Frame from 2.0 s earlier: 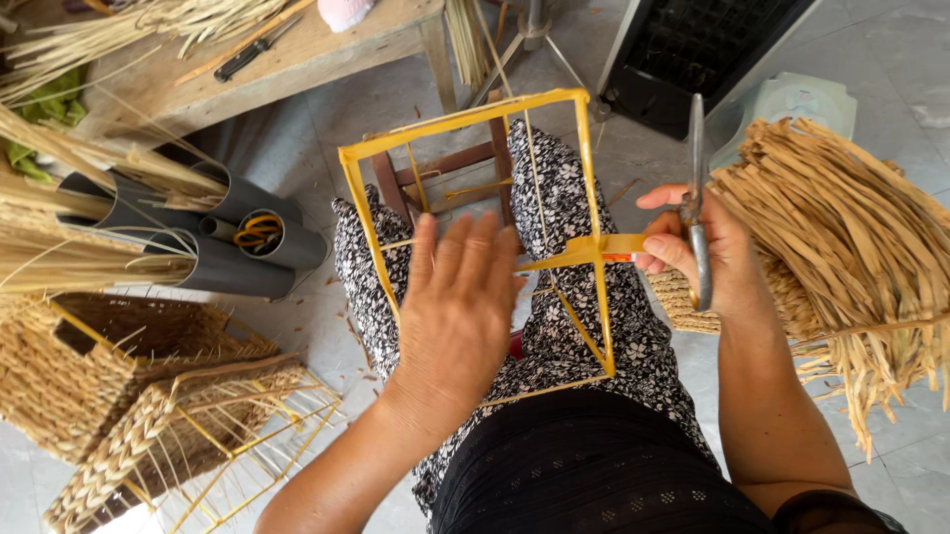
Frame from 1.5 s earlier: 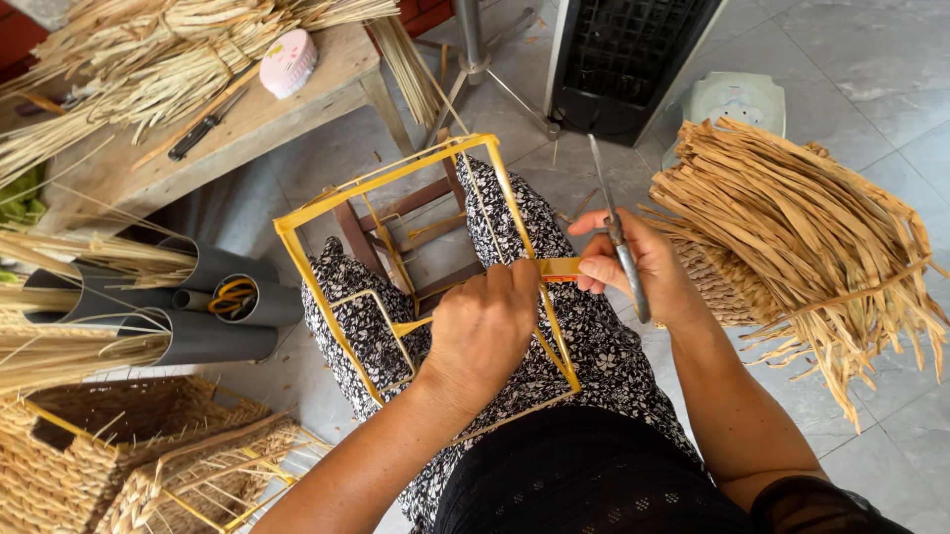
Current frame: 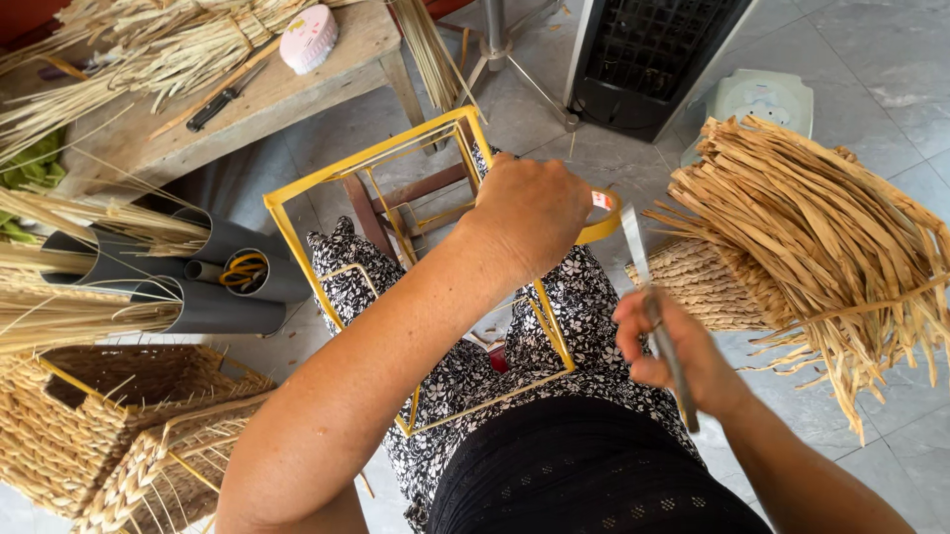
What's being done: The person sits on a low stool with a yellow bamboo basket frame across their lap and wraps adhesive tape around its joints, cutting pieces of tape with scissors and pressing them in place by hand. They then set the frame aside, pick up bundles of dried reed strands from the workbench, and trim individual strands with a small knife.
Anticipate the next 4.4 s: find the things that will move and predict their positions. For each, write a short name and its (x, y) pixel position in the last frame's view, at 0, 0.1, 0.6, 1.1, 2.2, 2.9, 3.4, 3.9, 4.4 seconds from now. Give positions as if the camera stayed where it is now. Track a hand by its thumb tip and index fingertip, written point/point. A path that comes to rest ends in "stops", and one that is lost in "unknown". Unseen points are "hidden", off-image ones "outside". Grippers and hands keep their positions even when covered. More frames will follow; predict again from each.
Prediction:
yellow rectangular basket frame: (423, 270) (423, 270) (423, 270) (423, 270) (379, 260) (335, 232) (335, 232) (335, 232) (372, 217)
roll of yellow adhesive tape: (585, 215) (591, 221) (596, 216) (540, 83) (334, 416) (464, 484) (413, 364) (455, 350) (456, 340)
large metal scissors: (655, 314) (623, 344) (587, 328) (645, 264) (539, 187) (526, 416) (470, 298) (526, 293) (517, 269)
left hand: (558, 220)/(560, 222) (558, 223)/(557, 226) (557, 240)/(561, 229) (534, 173)/(530, 138) (349, 498)/(334, 467) outside/(418, 510) (351, 400)/(320, 379) (325, 377)/(298, 373) (366, 361)/(341, 350)
right hand: (626, 372)/(621, 318) (606, 398)/(599, 352) (562, 358)/(557, 327) (591, 293)/(606, 271) (499, 201)/(517, 179) (504, 454)/(477, 400) (459, 363)/(439, 315) (497, 356)/(490, 311) (500, 335)/(485, 288)

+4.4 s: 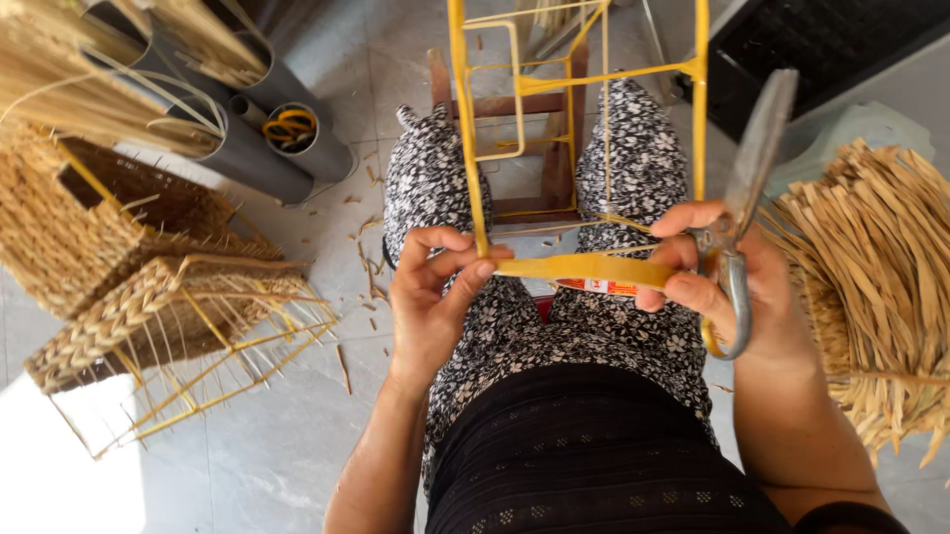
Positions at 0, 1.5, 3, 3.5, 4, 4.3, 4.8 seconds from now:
yellow rectangular basket frame: (582, 101) (609, 80) (660, 85) (690, 70) (670, 64) stops
roll of yellow adhesive tape: (612, 277) (748, 221) (777, 242) (818, 239) (800, 223) (811, 220) (809, 219)
large metal scissors: (735, 223) (854, 201) (853, 219) (871, 239) outside (719, 355) (720, 326)
left hand: (487, 266)/(463, 244) (541, 253)/(513, 254) (726, 256)/(710, 255) (790, 246)/(804, 219) (745, 242)/(751, 230) (749, 246)/(765, 223) (751, 242)/(764, 220)
right hand: (681, 288)/(668, 232) (774, 225)/(808, 191) (783, 244)/(816, 203) (796, 256)/(843, 211) (852, 321)/(895, 261) (697, 407)/(684, 356) (693, 357)/(677, 318)

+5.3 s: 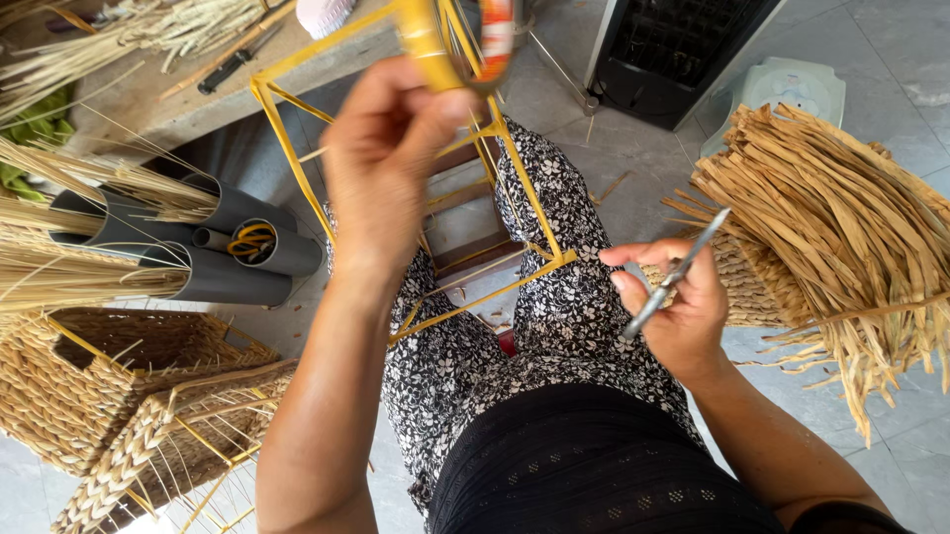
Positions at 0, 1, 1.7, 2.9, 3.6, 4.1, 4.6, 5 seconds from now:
yellow rectangular basket frame: (416, 178) (464, 235) (462, 232) (428, 143) (436, 148) (426, 159) (389, 164) (391, 163)
roll of yellow adhesive tape: (457, 30) (239, 130) (307, 187) (354, 273) (345, 262) (342, 279) (397, 303) (438, 237)
large metal scissors: (675, 274) (608, 341) (546, 17) (534, 211) (553, 262) (543, 250) (555, 234) (514, 192)
left hand: (462, 110)/(449, 81) (261, 167)/(259, 159) (324, 217)/(333, 204) (389, 296)/(384, 289) (373, 274)/(368, 266) (380, 293)/(372, 284) (406, 369)/(406, 342) (349, 256)/(337, 228)
right hand: (617, 279)/(645, 260) (582, 354)/(570, 307) (511, 34)/(505, 39) (517, 219)/(518, 204) (536, 256)/(536, 241) (531, 248)/(534, 236) (520, 275)/(519, 214) (483, 238)/(462, 195)

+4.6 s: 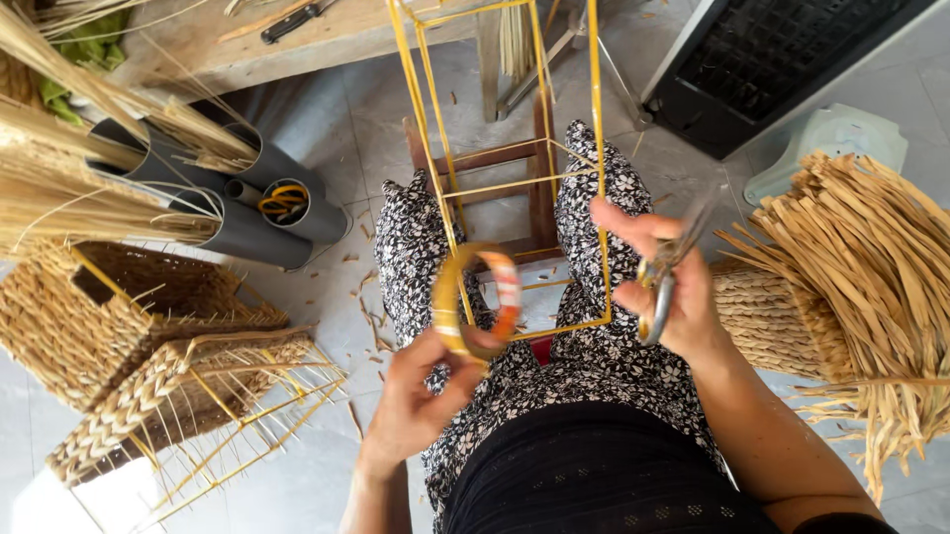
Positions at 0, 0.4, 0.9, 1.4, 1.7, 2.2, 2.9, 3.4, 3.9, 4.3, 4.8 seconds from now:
yellow rectangular basket frame: (508, 156) (499, 154) (497, 144) (509, 146) (506, 145) (514, 146) (517, 138) (514, 142) (517, 144) (522, 137) (510, 146)
roll of yellow adhesive tape: (477, 301) (532, 239) (493, 195) (503, 188) (648, 164) (652, 167) (643, 168) (644, 161) (670, 158) (652, 148) (653, 150)
large metal scissors: (671, 260) (629, 207) (569, 179) (582, 155) (674, 109) (690, 142) (678, 138) (681, 130) (689, 139) (670, 123) (674, 123)
left hand: (477, 370)/(482, 343) (433, 244)/(429, 212) (416, 183)/(404, 169) (435, 188)/(427, 171) (439, 183)/(424, 173) (446, 183)/(430, 173) (471, 182)/(477, 155) (480, 188)/(478, 174) (484, 189)/(482, 175) (510, 189)/(496, 154) (588, 170)/(586, 163)
right hand: (622, 295)/(632, 231) (585, 249)/(565, 200) (522, 211)/(519, 172) (536, 191)/(531, 153) (640, 159)/(626, 112) (654, 176)/(665, 126) (640, 168)/(653, 127) (653, 168)/(668, 122) (661, 175)/(690, 124) (642, 153)/(667, 116) (645, 157)/(669, 123)

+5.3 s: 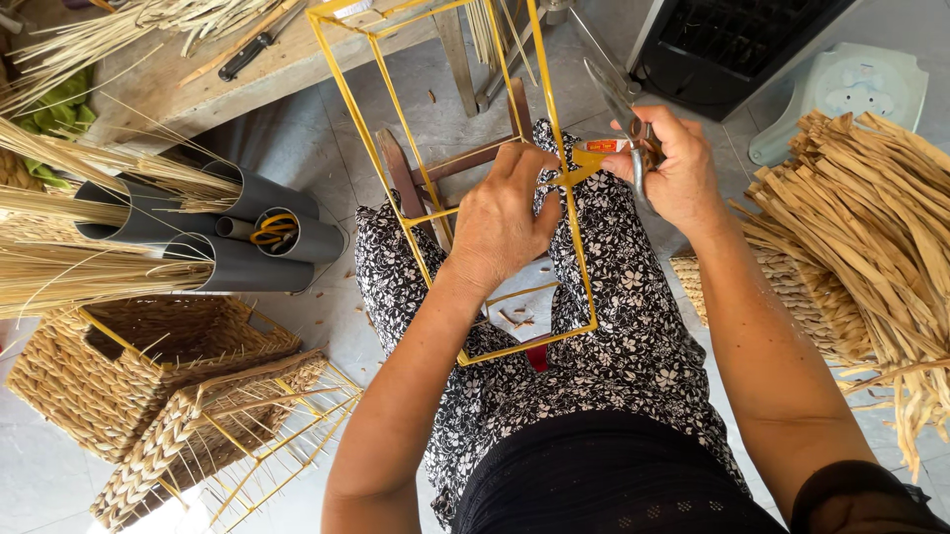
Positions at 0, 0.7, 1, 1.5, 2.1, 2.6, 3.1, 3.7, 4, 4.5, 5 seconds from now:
yellow rectangular basket frame: (463, 171) (411, 201) (421, 218) (488, 200) (464, 205) (476, 189) (475, 186) (470, 195) (471, 194) (471, 193) (485, 191)
roll of yellow adhesive tape: (609, 154) (558, 216) (495, 268) (468, 266) (652, 201) (728, 152) (695, 152) (678, 174) (659, 184) (647, 204) (640, 215)
large metal scissors: (629, 126) (611, 158) (539, 219) (485, 240) (755, 117) (779, 116) (737, 111) (723, 137) (721, 142) (716, 176) (720, 180)
left hand: (553, 193)/(548, 173) (484, 238)/(470, 259) (417, 297)/(408, 308) (379, 264)/(398, 260) (375, 284)/(375, 283) (384, 269)/(386, 272) (384, 267)/(382, 273) (399, 280)/(388, 258) (398, 272)/(387, 266) (411, 280)/(380, 250) (518, 230)/(511, 210)
right hand: (601, 163)/(626, 118) (584, 218)/(573, 147) (527, 278)/(514, 223) (487, 287)/(487, 229) (689, 211)/(701, 131) (723, 168)/(776, 118) (682, 156)/(723, 122) (661, 165)/(697, 145) (661, 171)/(693, 152) (659, 193)/(680, 179) (663, 197)/(681, 184)

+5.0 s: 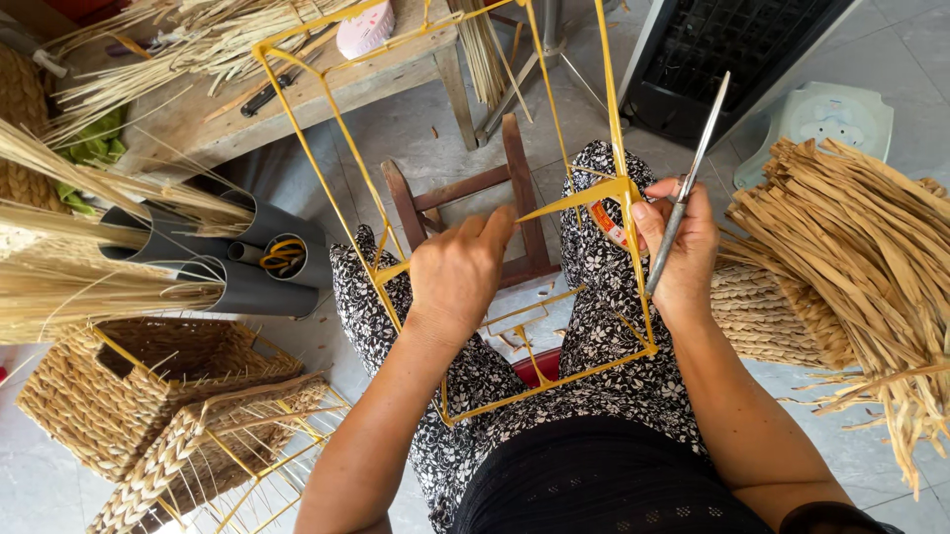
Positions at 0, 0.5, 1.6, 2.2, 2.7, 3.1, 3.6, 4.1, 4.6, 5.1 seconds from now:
yellow rectangular basket frame: (478, 200) (464, 202) (523, 216) (468, 216) (436, 235) (440, 234) (438, 236) (432, 233) (429, 240) (422, 234)
roll of yellow adhesive tape: (617, 223) (633, 224) (590, 268) (488, 278) (664, 240) (621, 245) (594, 212) (579, 229) (565, 249) (560, 258)
large metal scissors: (686, 190) (682, 190) (640, 248) (469, 262) (678, 156) (667, 172) (638, 144) (627, 185) (616, 224) (609, 240)
left hand: (508, 234)/(501, 217) (596, 201)/(598, 185) (569, 282)/(537, 289) (432, 288)/(438, 283) (408, 312)/(406, 311) (405, 303)/(408, 306) (401, 301)/(402, 299) (411, 303)/(408, 288) (411, 295)/(403, 291) (513, 261)/(511, 218)
right hand: (637, 206)/(652, 195) (630, 208)/(644, 196) (592, 298)/(611, 236) (473, 312)/(480, 252) (646, 245)/(633, 182) (655, 259)/(647, 199) (616, 220)/(627, 169) (591, 231)/(604, 195) (575, 256)/(587, 231) (570, 263)/(576, 248)

